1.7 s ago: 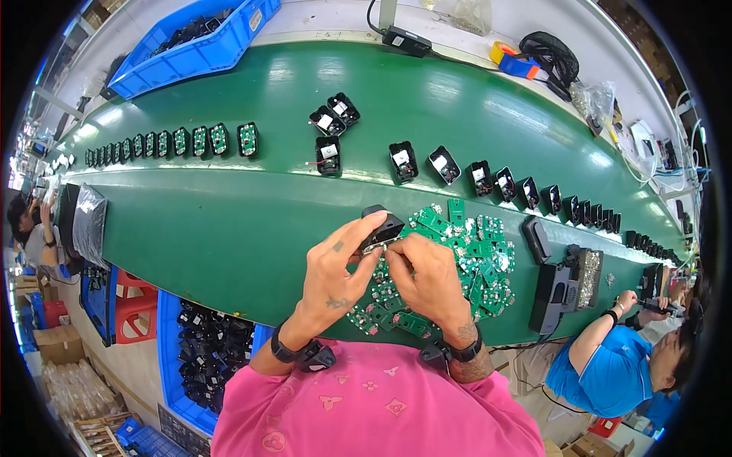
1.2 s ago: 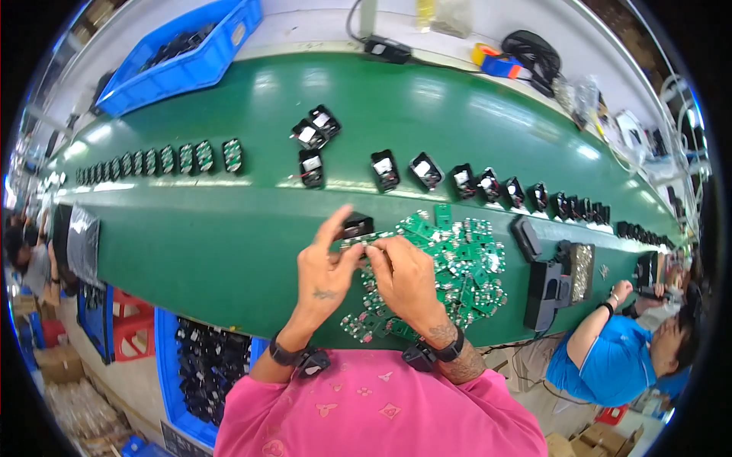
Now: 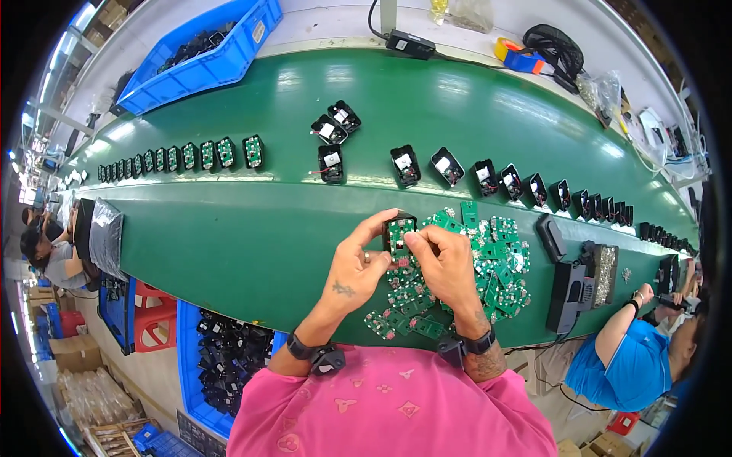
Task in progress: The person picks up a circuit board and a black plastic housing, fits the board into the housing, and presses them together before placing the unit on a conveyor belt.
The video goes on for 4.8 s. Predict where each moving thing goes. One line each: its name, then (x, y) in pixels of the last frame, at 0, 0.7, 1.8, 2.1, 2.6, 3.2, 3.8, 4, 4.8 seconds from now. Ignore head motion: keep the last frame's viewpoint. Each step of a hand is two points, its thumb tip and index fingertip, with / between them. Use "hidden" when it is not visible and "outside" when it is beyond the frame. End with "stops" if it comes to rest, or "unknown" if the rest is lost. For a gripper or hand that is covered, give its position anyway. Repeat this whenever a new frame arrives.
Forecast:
black plastic housing: (399, 234) (381, 224) (291, 157) stops
green circuit board: (399, 236) (380, 225) (291, 157) stops
black plastic housing: (331, 163) (331, 163) (349, 183) (399, 231) (403, 252) (389, 240) (400, 242) (407, 246) (411, 241)
green circuit board: hidden hidden hidden (395, 275) (413, 279) (419, 273) (417, 261) (418, 262) (423, 262)
left hand: (386, 251)/(391, 210) (366, 223)/(366, 209) (350, 204)/(345, 150) (380, 259)/(405, 197) (402, 279)/(415, 250) (402, 262)/(405, 259) (416, 277)/(416, 249) (423, 278)/(402, 219) (421, 277)/(409, 221)
right hand: (406, 236)/(414, 250) (387, 228)/(385, 204) (401, 273)/(400, 241) (402, 285)/(385, 254) (413, 293)/(401, 266) (432, 280)/(420, 257) (424, 265)/(427, 250) stops

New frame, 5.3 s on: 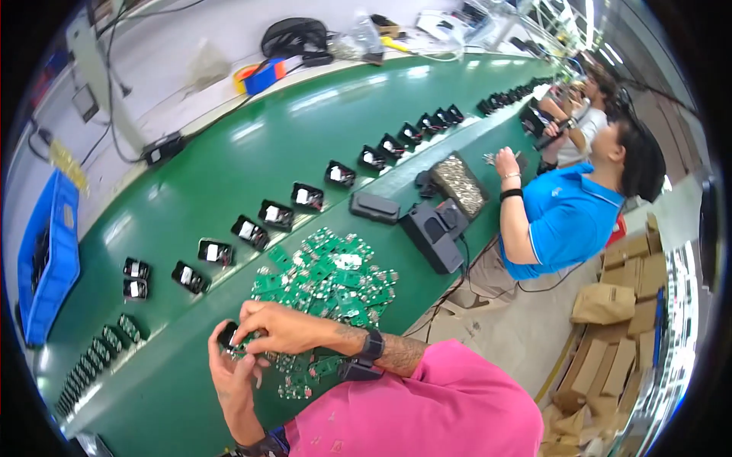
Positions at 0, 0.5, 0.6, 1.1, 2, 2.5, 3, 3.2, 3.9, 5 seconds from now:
black plastic housing: (230, 338) (241, 329) (244, 329) (212, 333) (225, 337) (227, 333) (229, 330) (231, 332) (219, 337) (228, 335)
green circuit board: (242, 346) (233, 342) (231, 341) (221, 337) (233, 343) (235, 338) (235, 336) (234, 342) (226, 341) (228, 338)
left hand: (254, 355)/(226, 323) (260, 345)/(237, 317) (262, 345)/(238, 318) (249, 337)/(218, 310) (257, 348)/(242, 317) (253, 339)/(237, 311) (253, 346)/(220, 314) (256, 347)/(225, 315) (232, 347)/(210, 319) (240, 329)/(234, 311)
right hand: (253, 351)/(239, 342) (248, 348)/(249, 344) (249, 347)/(250, 342) (257, 333)/(257, 331) (269, 337)/(270, 334) (267, 337)/(265, 332) (242, 331)/(248, 327) (240, 338)/(246, 339) (248, 349)/(256, 348) (253, 325)/(231, 302)

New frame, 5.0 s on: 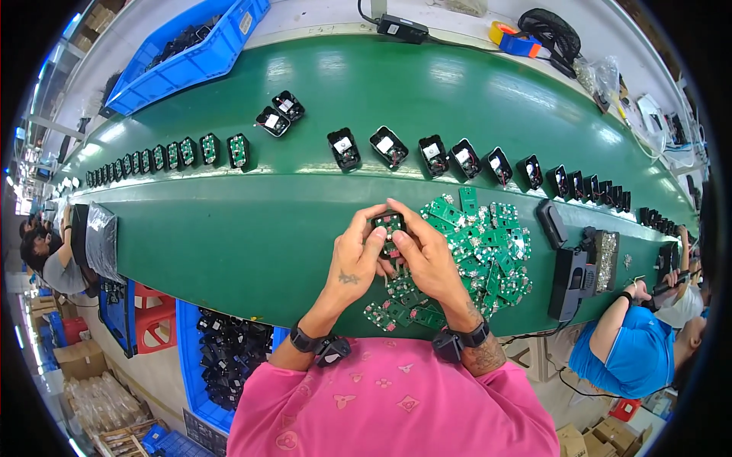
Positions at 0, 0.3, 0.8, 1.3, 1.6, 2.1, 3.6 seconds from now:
black plastic housing: (389, 230) (382, 230) (284, 164) (285, 145) stops
green circuit board: (389, 232) (382, 232) (284, 165) (285, 145) stops
black plastic housing: (288, 106) (288, 106) (288, 106) (288, 106) (292, 100) (370, 229) (405, 231)
black plastic housing: (272, 121) (272, 121) (272, 121) (274, 111) (276, 107) hidden (345, 232)
left hand: (380, 229)/(383, 209) (378, 228)/(380, 208) (289, 157)/(289, 144) (305, 115)/(281, 88) (295, 111)/(289, 88) (371, 255)/(380, 204) (403, 257)/(395, 210)
right hand: (396, 235)/(391, 200) (391, 231)/(386, 206) (359, 215)/(357, 187) (425, 231)/(420, 220) (443, 232)/(439, 220) (438, 241)/(431, 225) (414, 243)/(418, 224)

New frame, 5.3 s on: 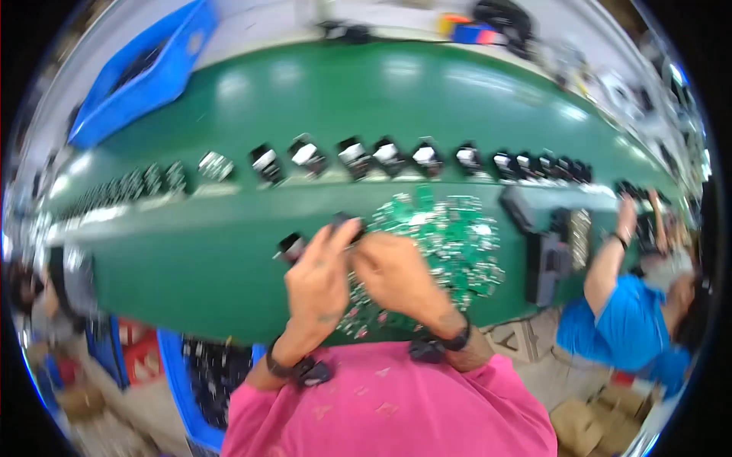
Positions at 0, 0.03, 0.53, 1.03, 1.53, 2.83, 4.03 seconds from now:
black plastic housing: (347, 227) (356, 226) (329, 229) (338, 233) (341, 235) (359, 234) (302, 223)
green circuit board: hidden hidden (335, 242) (352, 244) (350, 247) (360, 243) (301, 229)
left hand: (344, 252)/(356, 221) (345, 250)/(357, 219) (335, 252)/(318, 198) (336, 256)/(322, 210) (331, 246)/(328, 214) (352, 245)/(351, 218) (295, 221)/(295, 204)
right hand: (361, 259)/(368, 260) (361, 259)/(370, 260) (343, 236)/(353, 238) (355, 229)/(354, 245) (348, 252)/(356, 260) (372, 248)/(366, 206) (323, 227)/(316, 199)

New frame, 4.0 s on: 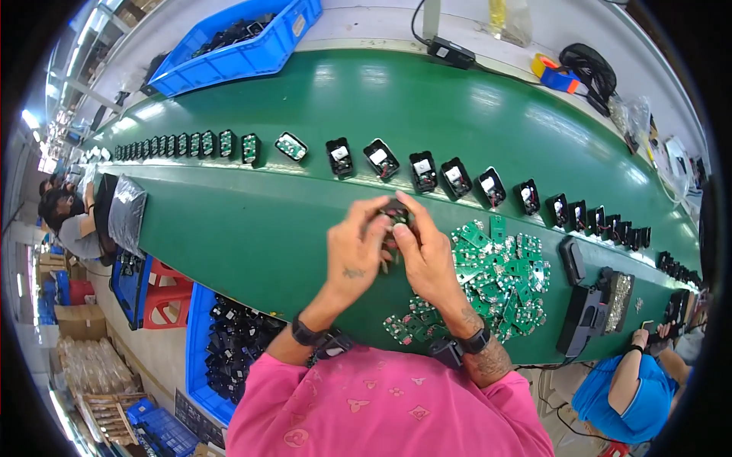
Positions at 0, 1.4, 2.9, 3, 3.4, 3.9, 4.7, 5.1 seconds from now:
black plastic housing: (392, 219) (306, 151) stops
green circuit board: (391, 224) (306, 151) stops
black plastic housing: (340, 157) (340, 157) (349, 261) (359, 267) (388, 275) (411, 264) (433, 251) (441, 245)
green circuit board: hidden hidden hidden hidden hidden (470, 248) (442, 260) (456, 257)
left hand: (382, 216)/(384, 201) (274, 167)/(282, 127) (314, 245)/(346, 232) (330, 254)/(363, 245) (397, 279)/(410, 273) (421, 266)/(435, 254) (439, 275)/(442, 232) (445, 262)/(442, 226)
right hand: (405, 229)/(404, 202) (425, 262)/(424, 247) (451, 269)/(455, 251) (450, 269)/(453, 252) (428, 254)/(424, 236) (476, 246)/(480, 239) (453, 259)/(456, 245) (450, 267)/(451, 251)

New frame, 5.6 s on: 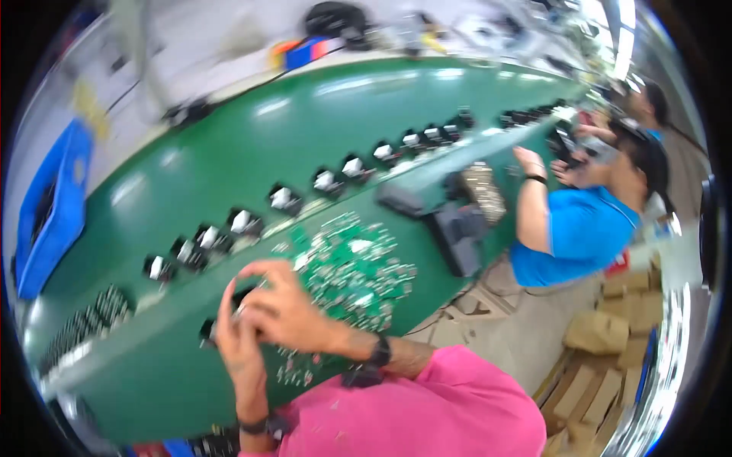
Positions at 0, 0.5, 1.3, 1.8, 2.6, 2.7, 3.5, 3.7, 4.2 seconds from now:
black plastic housing: (241, 302) (243, 286) (246, 282) (244, 294) (249, 290) (249, 288) (264, 288) (258, 294) (152, 296)
green circuit board: (256, 300) (249, 300) (259, 293) (249, 300) (251, 303) (251, 302) (266, 291) (259, 296) (152, 296)
left hand: (249, 310)/(233, 283) (245, 306)/(227, 276) (254, 307)/(246, 281) (261, 311)/(230, 274) (247, 308)/(237, 280) (246, 310)/(236, 279) (260, 295)/(252, 273) (256, 299)/(248, 280) (147, 301)/(141, 286)
right hand: (252, 315)/(252, 308) (264, 306)/(266, 305) (268, 303)/(271, 300) (261, 289)/(268, 287) (256, 305)/(272, 311) (258, 305)/(272, 311) (275, 290)/(260, 265) (269, 294)/(251, 269) (263, 288)/(249, 263)

